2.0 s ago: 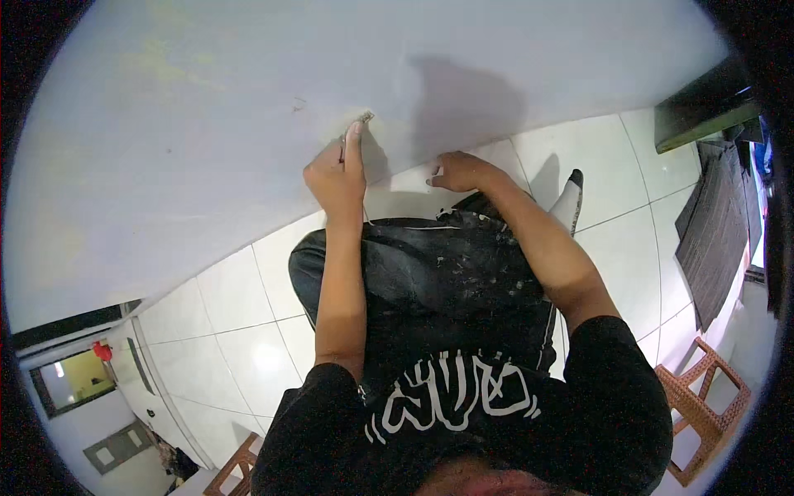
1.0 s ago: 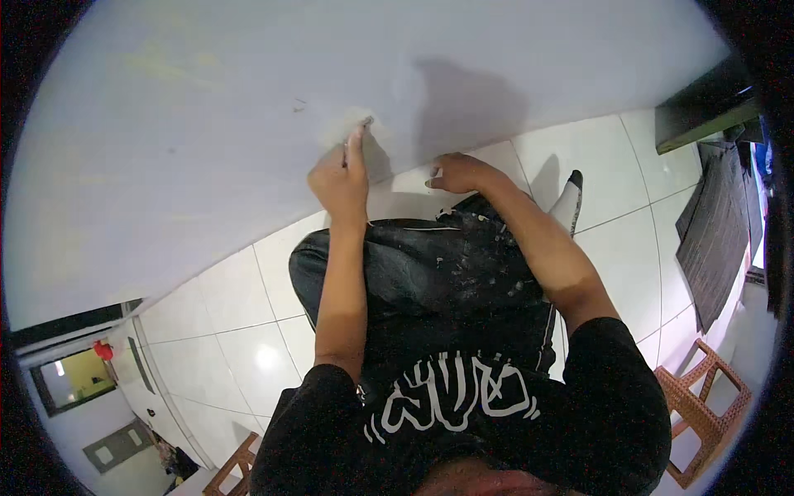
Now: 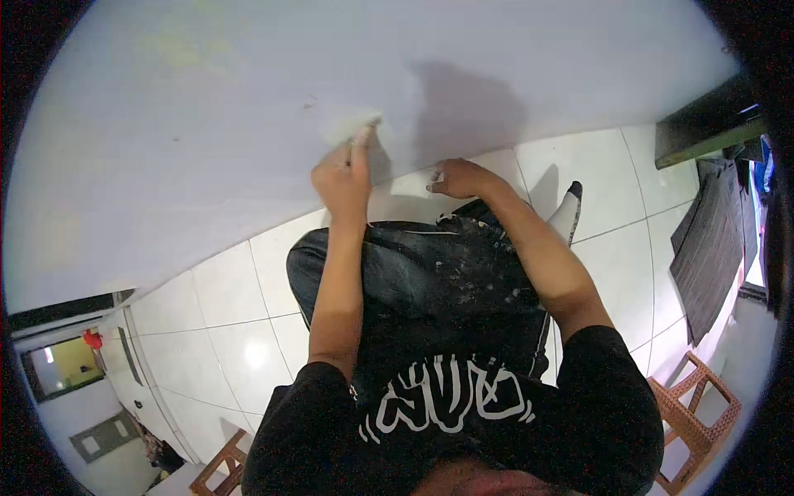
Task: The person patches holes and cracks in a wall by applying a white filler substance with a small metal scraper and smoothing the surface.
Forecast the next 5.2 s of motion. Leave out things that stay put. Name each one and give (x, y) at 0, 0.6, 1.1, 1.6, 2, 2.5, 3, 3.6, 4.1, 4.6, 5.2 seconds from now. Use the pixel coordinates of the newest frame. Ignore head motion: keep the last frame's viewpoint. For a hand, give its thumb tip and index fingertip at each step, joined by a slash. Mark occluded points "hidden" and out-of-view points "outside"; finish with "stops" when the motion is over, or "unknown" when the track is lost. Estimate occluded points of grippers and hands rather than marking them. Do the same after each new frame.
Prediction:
small metal scraper: (368, 128) (377, 164) (398, 165) (366, 133) (368, 138) (372, 147) (378, 140) (372, 139) (378, 148) stops
left hand: (368, 133)/(356, 158) (381, 158)/(364, 176) (391, 174)/(389, 184) (361, 141)/(356, 146) (373, 143)/(359, 162) (378, 145)/(364, 163) (378, 144)/(369, 157) (372, 143)/(363, 156) (377, 147)/(367, 162) stops

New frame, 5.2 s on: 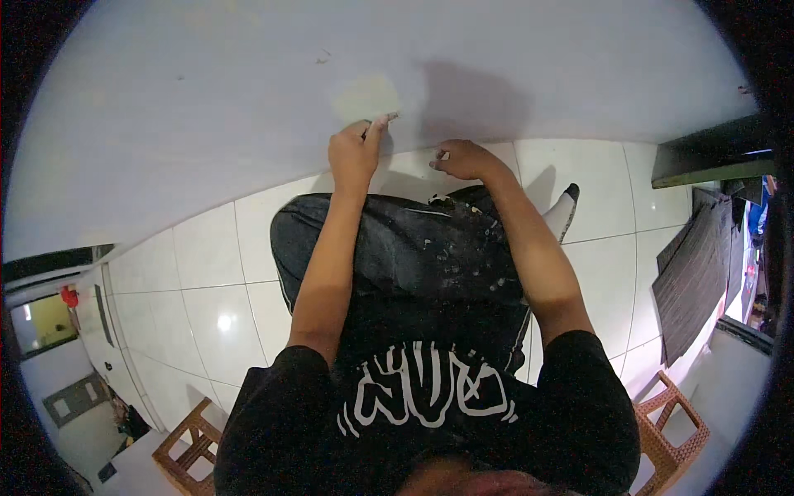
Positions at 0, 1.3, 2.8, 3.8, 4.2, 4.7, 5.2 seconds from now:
small metal scraper: (385, 119) (387, 121) (386, 117) (410, 136) (429, 131) (404, 111) (415, 129)
left hand: (381, 116)/(371, 135) (383, 120)/(383, 132) (382, 116)/(381, 134) (399, 138)/(409, 140) (424, 153)/(423, 154) (387, 151)/(377, 156) (404, 133)/(405, 143)
right hand: (431, 167)/(441, 160) (432, 168)/(442, 163) (431, 168)/(442, 163) (411, 147)/(409, 144) (422, 131)/(426, 134) (406, 117)/(416, 114) (413, 137)/(418, 137)

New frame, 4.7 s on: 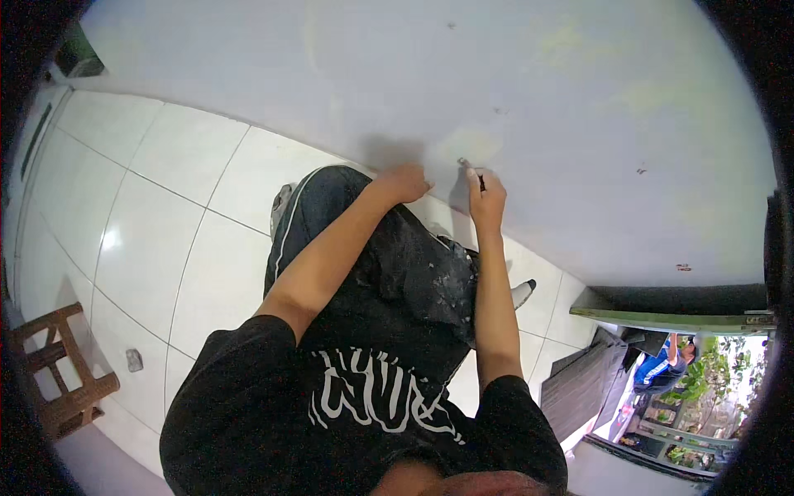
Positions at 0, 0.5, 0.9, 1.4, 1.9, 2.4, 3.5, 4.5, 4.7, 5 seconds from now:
small metal scraper: (470, 169) (463, 184) (465, 179) (471, 176) stops
left hand: (433, 184)/(416, 182) (456, 182)/(446, 188) (458, 163)/(454, 173) (454, 168)/(439, 178) (426, 194)/(404, 193) (425, 198)/(401, 198) (427, 203)/(401, 204) stops
right hand: (471, 174)/(474, 176) (459, 189)/(459, 190) (498, 186)/(478, 175) (468, 172)/(459, 175) (472, 175)/(464, 172) (472, 176)/(465, 177) (470, 176)/(463, 175) (465, 174)/(459, 178) stops

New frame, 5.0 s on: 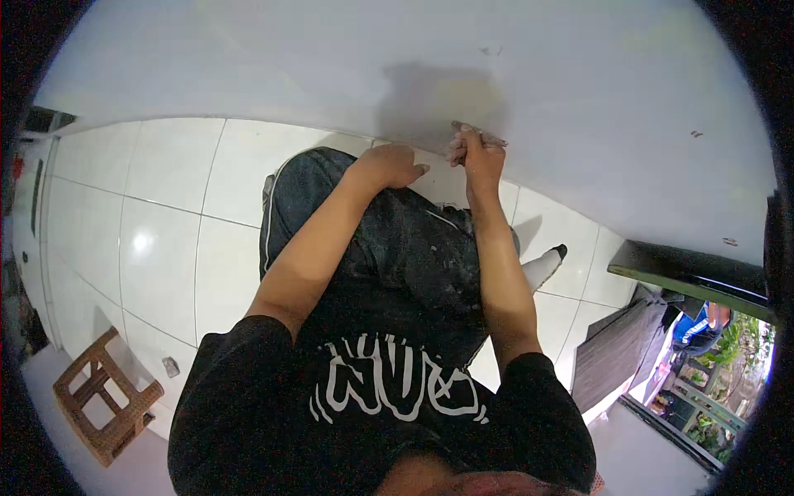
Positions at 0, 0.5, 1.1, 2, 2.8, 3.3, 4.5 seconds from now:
small metal scraper: (479, 134) (478, 134) (473, 134) (478, 133) (470, 133) (465, 134) (459, 129)
right hand: (467, 126)/(457, 133) (462, 125)/(456, 133) (463, 126)/(456, 132) (465, 123)/(456, 126) (463, 122)/(452, 124) (454, 122)/(444, 125) (445, 122)/(433, 125)

